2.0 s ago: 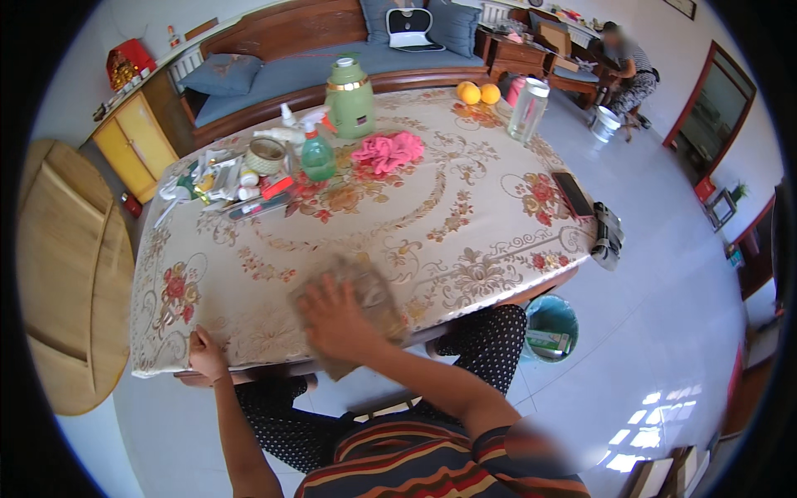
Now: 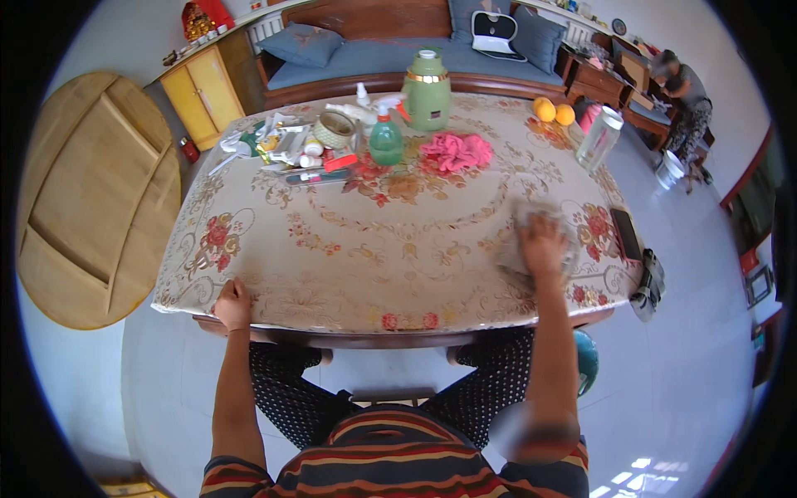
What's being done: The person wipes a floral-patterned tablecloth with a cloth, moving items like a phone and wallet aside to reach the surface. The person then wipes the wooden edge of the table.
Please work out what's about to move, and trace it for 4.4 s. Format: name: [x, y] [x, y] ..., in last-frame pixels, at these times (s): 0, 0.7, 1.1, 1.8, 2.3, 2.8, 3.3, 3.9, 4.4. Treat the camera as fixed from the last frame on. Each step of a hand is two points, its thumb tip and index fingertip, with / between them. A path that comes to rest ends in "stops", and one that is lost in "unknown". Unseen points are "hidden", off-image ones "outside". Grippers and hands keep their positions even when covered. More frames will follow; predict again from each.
grey-brown wiping cloth: [538, 247] [460, 282] [346, 284] [395, 306] [236, 274] [180, 282] [281, 227] [358, 219] [349, 206]
left hand: [235, 279]/[238, 293] [239, 279]/[239, 293] [311, 280]/[311, 268] [430, 300]/[424, 270] [234, 250]/[225, 239] [168, 259]/[160, 260] [292, 202]/[278, 193] [361, 193]/[323, 182] [352, 180]/[318, 169]
right hand: [523, 231]/[533, 215] [418, 278]/[433, 250] [322, 294]/[316, 276] [520, 275]/[519, 267] [533, 277]/[534, 268] [524, 284]/[525, 278] [517, 293]/[515, 285] [504, 290]/[500, 281] [505, 295]/[501, 286]

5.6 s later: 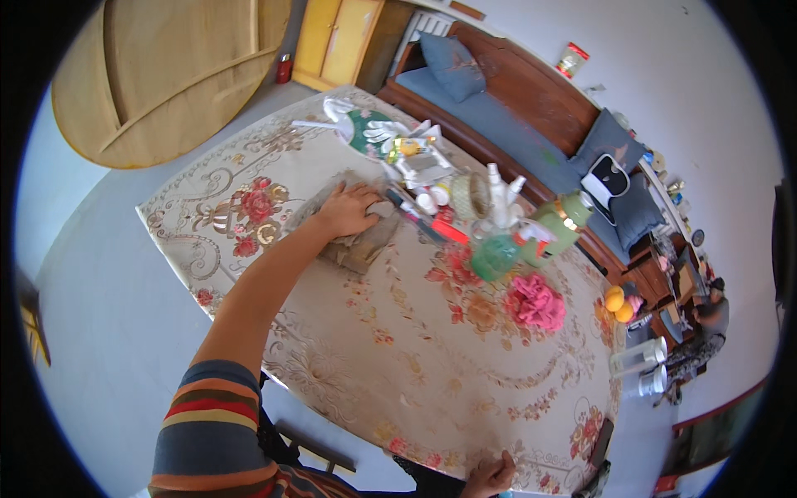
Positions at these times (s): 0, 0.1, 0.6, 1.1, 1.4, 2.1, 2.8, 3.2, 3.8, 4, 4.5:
grey-brown wiping cloth: [349, 227] [346, 219] [276, 158] [203, 189] [188, 224] [430, 389] [429, 390] [338, 294] [408, 288] [465, 335] [566, 385]
left hand: [373, 219]/[376, 200] [368, 208]/[371, 189] [288, 138]/[281, 126] [212, 162]/[202, 150] [197, 206]/[184, 188] [468, 392]/[461, 357] [256, 277]/[249, 294] [259, 293]/[248, 311] [250, 279]/[239, 295] [247, 270]/[235, 285] [236, 260]/[225, 274]
right hand: [500, 460]/[503, 453] [499, 462]/[505, 454] [514, 470]/[519, 463] [509, 456]/[517, 449] [505, 453]/[509, 446] [501, 447]/[503, 439] [384, 369]/[418, 344] [283, 279]/[288, 250] [375, 264]/[387, 244] [439, 315]/[449, 293] [561, 365]/[569, 355]

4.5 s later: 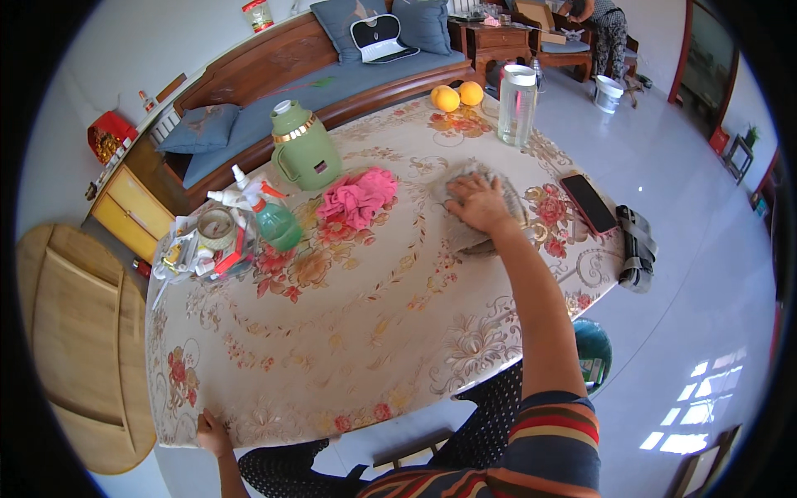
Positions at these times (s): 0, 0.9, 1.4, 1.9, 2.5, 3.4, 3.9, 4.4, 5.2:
grey-brown wiping cloth: [483, 208] [547, 229] [552, 287] [359, 379] [387, 348] [456, 245] [307, 300] [338, 305] [577, 269]
right hand: [450, 204]/[452, 186] [517, 218]/[525, 198] [520, 273]/[531, 247] [317, 383]/[314, 349] [360, 339]/[358, 313] [431, 227]/[444, 205] [277, 299]/[275, 277] [309, 302]/[307, 278] [556, 252]/[568, 232]

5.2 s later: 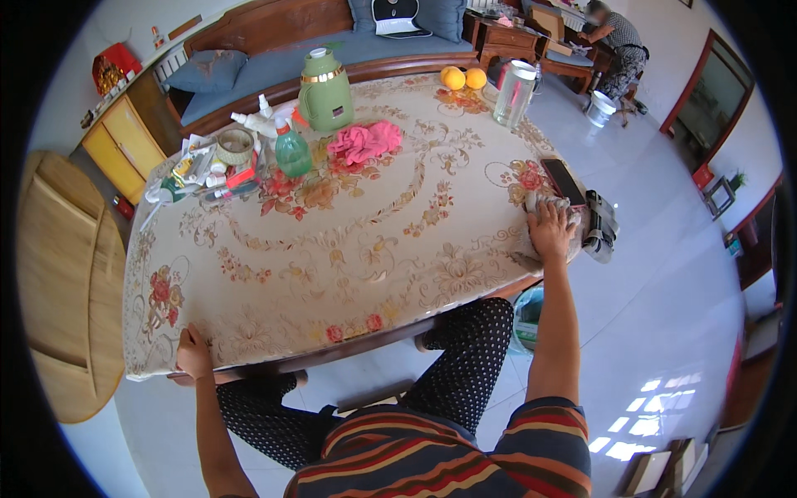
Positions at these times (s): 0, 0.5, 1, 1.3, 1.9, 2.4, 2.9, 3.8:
grey-brown wiping cloth: [548, 230] [441, 264] [450, 264] [451, 257] stops
grey and black wallet-like holder with straps: [599, 225] [599, 225] [599, 225] [599, 225] [607, 242] [520, 285] [465, 304] [407, 312]
left hand: [190, 323]/[194, 339] [193, 326]/[198, 340] [192, 325]/[193, 337] [184, 339]/[186, 350] [215, 320]/[219, 333] [444, 323]/[453, 289] [414, 334]/[424, 310] [406, 307]/[396, 291]
right hand: [531, 215]/[543, 202] [406, 259]/[416, 230] [409, 258]/[417, 231] [562, 215]/[588, 200] [606, 246]/[607, 240] [554, 325]/[514, 283] [477, 350]/[466, 296] [554, 200]/[575, 186]

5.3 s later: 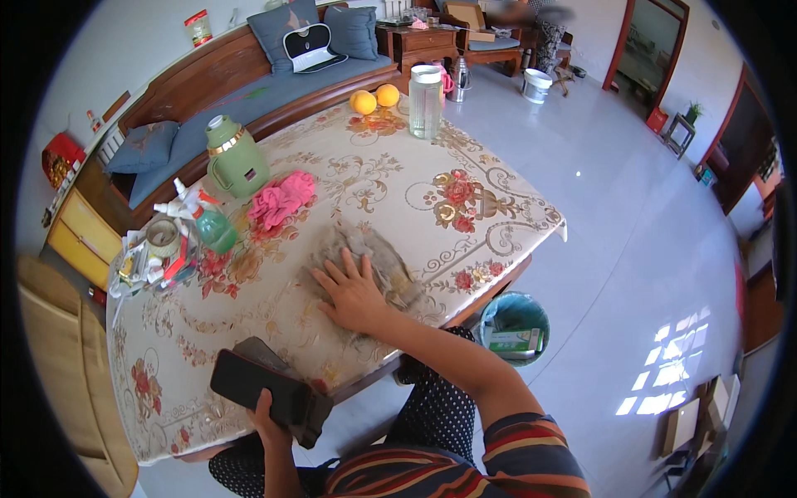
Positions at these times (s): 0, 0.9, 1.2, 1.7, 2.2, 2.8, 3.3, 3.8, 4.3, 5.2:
grey-brown wiping cloth: [362, 276] [517, 194] [531, 219] [467, 273] [522, 209] [462, 171] [364, 224] [339, 272] [467, 171] [529, 224]
left hand: [263, 390]/[262, 374] [258, 391]/[263, 383] [262, 387]/[267, 379] [265, 389]/[266, 377] [261, 388]/[266, 377] [259, 398]/[272, 396] [265, 386]/[262, 376] [262, 385]/[267, 376] [262, 391]/[268, 387] [265, 383]/[268, 375]
right hand: [321, 306]/[318, 271] [500, 180]/[506, 169] [514, 222]/[522, 205] [441, 275]/[450, 248] [501, 194]/[512, 179] [431, 157]/[441, 143] [324, 237]/[325, 212] [306, 289]/[296, 265] [440, 159]/[447, 147] [512, 210]/[528, 199]

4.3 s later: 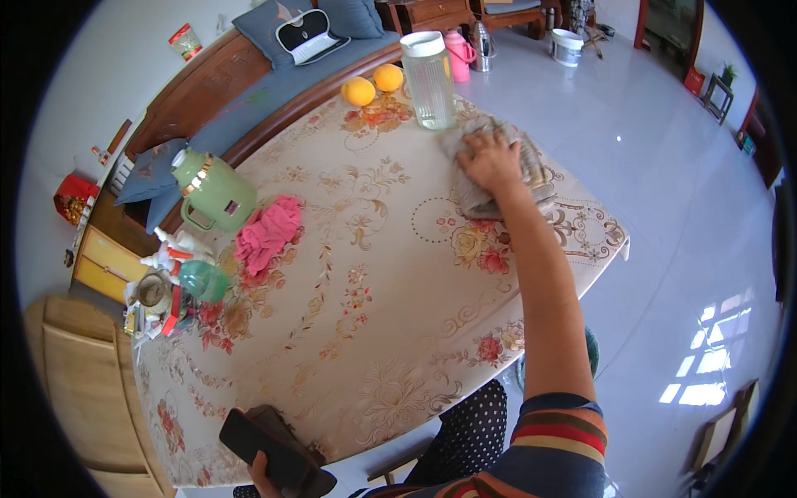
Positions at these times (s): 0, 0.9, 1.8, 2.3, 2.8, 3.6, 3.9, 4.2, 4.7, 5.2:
grey-brown wiping cloth: [498, 168] [583, 244] [264, 434] [264, 434] [300, 407] [301, 406] [300, 411] [287, 418] [297, 402] [452, 312]
black smartphone with red case: [265, 451] [268, 442] [250, 476] [336, 438] [530, 176] [537, 168] [537, 180] stops
grey and black wallet-like holder with straps: [293, 454] [305, 446] [296, 469] [357, 450] [508, 205] [514, 197] [522, 191] stops
left hand: [267, 448]/[277, 437] [268, 443]/[274, 429] [259, 475]/[257, 454] [314, 446]/[302, 407] [290, 450]/[294, 447] [304, 453]/[308, 453] [304, 453]/[308, 454] [297, 459]/[300, 457] [213, 447]/[200, 439] [211, 447]/[201, 441]
right hand: [461, 155]/[470, 135] [559, 223]/[580, 204] [277, 444]/[274, 401] [364, 450]/[368, 400] [530, 182]/[545, 171] [541, 176]/[557, 179] [486, 225]/[480, 218] [284, 400]/[270, 375] [272, 403]/[263, 372] [428, 292]/[434, 260]

